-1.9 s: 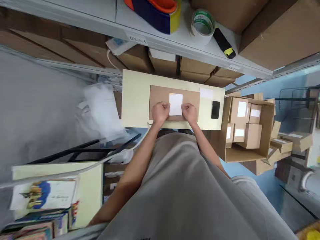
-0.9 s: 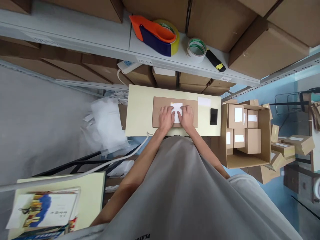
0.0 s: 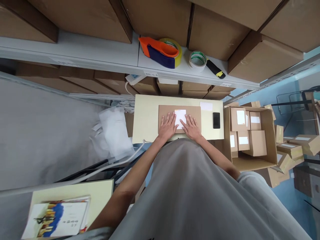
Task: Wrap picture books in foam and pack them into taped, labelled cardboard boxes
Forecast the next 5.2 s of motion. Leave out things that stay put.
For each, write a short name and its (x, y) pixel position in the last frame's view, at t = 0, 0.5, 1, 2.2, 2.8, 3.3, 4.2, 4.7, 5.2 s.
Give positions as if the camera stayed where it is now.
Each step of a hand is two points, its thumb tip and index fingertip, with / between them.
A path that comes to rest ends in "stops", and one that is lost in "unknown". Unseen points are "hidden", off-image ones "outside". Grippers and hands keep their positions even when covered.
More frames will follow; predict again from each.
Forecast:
flat brown cardboard box: (179, 119) (179, 119) (179, 120) (272, 126) (257, 120) stops
white shipping label: (180, 119) (180, 119) (182, 118) (273, 125) (259, 118) stops
left hand: (177, 124)/(176, 114) (163, 126)/(153, 120) (164, 127)/(161, 119) (258, 114)/(261, 109) (225, 126)/(224, 125) (212, 130)/(210, 128) (204, 132)/(202, 130) (208, 135)/(206, 133) (199, 143)/(196, 141)
right hand: (182, 127)/(179, 119) (195, 129)/(202, 122) (198, 131)/(197, 132) (270, 143)/(263, 141) (247, 133)/(243, 130) (211, 120)/(219, 115) (213, 121)/(219, 116) (214, 120)/(215, 113) (213, 127)/(216, 119)

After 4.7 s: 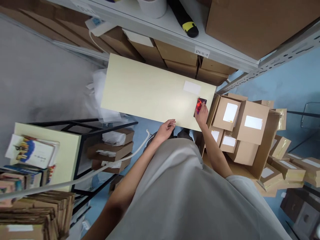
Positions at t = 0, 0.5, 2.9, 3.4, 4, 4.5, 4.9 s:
pink picture book: hidden hidden outside outside (20, 157) (115, 130) (143, 109)
left hand: (175, 125)/(176, 121) (156, 131)/(158, 128) outside/(0, 208) outside (29, 164)/(41, 158) (106, 132)/(114, 131) (133, 115)/(140, 114)
right hand: (197, 110)/(202, 103) (188, 118)/(196, 109) (12, 157)/(19, 150) outside (19, 178)/(48, 167) (112, 147)/(124, 144) (149, 121)/(155, 121)

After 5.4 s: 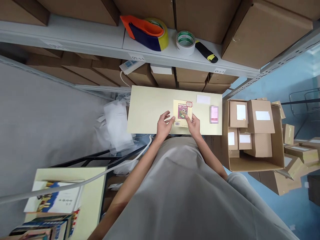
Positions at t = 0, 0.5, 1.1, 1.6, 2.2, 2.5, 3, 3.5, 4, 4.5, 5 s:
pink picture book: (182, 113) (174, 109) (175, 112) (174, 109) (168, 110) (173, 107) (172, 111) (171, 113) (172, 117) (170, 108) (180, 108)
left hand: (177, 117)/(174, 114) (170, 114)/(169, 113) (165, 114)/(166, 112) (175, 118)/(176, 117) (165, 114)/(166, 113) (173, 117)/(172, 112) (162, 117)/(162, 111) (161, 118)/(160, 118) (162, 116)/(163, 116) (163, 116)/(165, 112) (178, 121)/(183, 115)
right hand: (185, 114)/(183, 114) (181, 112)/(182, 107) (179, 112)/(177, 110) (172, 112)/(174, 111) (176, 110)/(178, 107) (170, 113)/(171, 112) (176, 115)/(175, 114) (178, 116)/(176, 109) (178, 116)/(179, 119) (176, 113)/(176, 106) unknown

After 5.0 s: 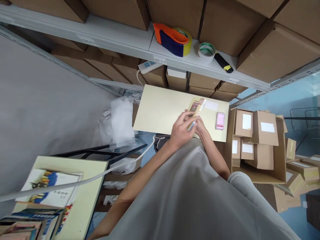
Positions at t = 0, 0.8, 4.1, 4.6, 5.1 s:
pink picture book: (195, 111) (173, 114) (152, 100) stops
white foam sheet: (122, 122) (122, 122) (122, 122) (115, 118) (107, 132)
left hand: (193, 122)/(198, 117) (171, 115)/(172, 114) (117, 144)/(117, 145) (101, 142)/(109, 137) (89, 134)/(104, 131)

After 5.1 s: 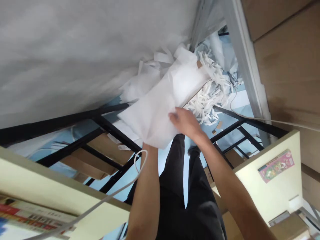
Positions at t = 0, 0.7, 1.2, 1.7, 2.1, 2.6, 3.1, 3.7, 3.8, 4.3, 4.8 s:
pink picture book: (276, 166) (276, 166) (276, 166) (276, 166) (276, 166) (276, 166) (276, 166) (276, 166) (276, 166) (278, 163) outside
white foam sheet: (158, 107) (262, 156) (250, 165) (248, 168) (301, 221) (273, 208) (267, 187) (248, 169) (248, 171) (255, 180) (272, 193)
left hand: (144, 112)/(160, 111) (312, 212)/(286, 208) (266, 186)/(264, 174) (276, 192)/(273, 192) outside (273, 187)/(274, 180) (263, 177)/(272, 173) (254, 168)/(253, 168) (255, 169)/(253, 167) (262, 162)/(256, 160) (306, 205)/(279, 196)
right hand: (168, 114)/(169, 118) (300, 226)/(275, 193) (272, 192)/(268, 187) (269, 191)/(273, 184) unknown

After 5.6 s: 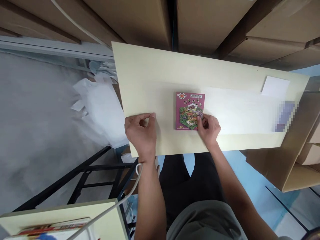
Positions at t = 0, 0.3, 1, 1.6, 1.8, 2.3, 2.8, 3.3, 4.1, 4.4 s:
pink picture book: (190, 111) (189, 111) (187, 109) (187, 109) (191, 110) (227, 111) (215, 110) (221, 112) (235, 115) (206, 110)
white foam sheet: (215, 111) (215, 110) (227, 111) (224, 110) (226, 111) (246, 111) (236, 114) (240, 116) (245, 119) (217, 110)
left hand: (151, 115)/(149, 117) (156, 116)/(151, 116) (191, 116)/(192, 109) (180, 114)/(172, 108) (185, 118)/(178, 109) (222, 120)/(225, 108) (203, 115)/(200, 107) (222, 118)/(217, 110) (224, 114)/(220, 108) (196, 115)/(190, 109)
right hand: (198, 116)/(199, 118) (197, 116)/(198, 116) (196, 115)/(197, 114) (191, 116)/(194, 114) (191, 115)/(194, 114) (228, 112)/(220, 111) (226, 116)/(221, 115) (221, 117)/(217, 116) (238, 124)/(236, 119) (215, 118)/(210, 111)

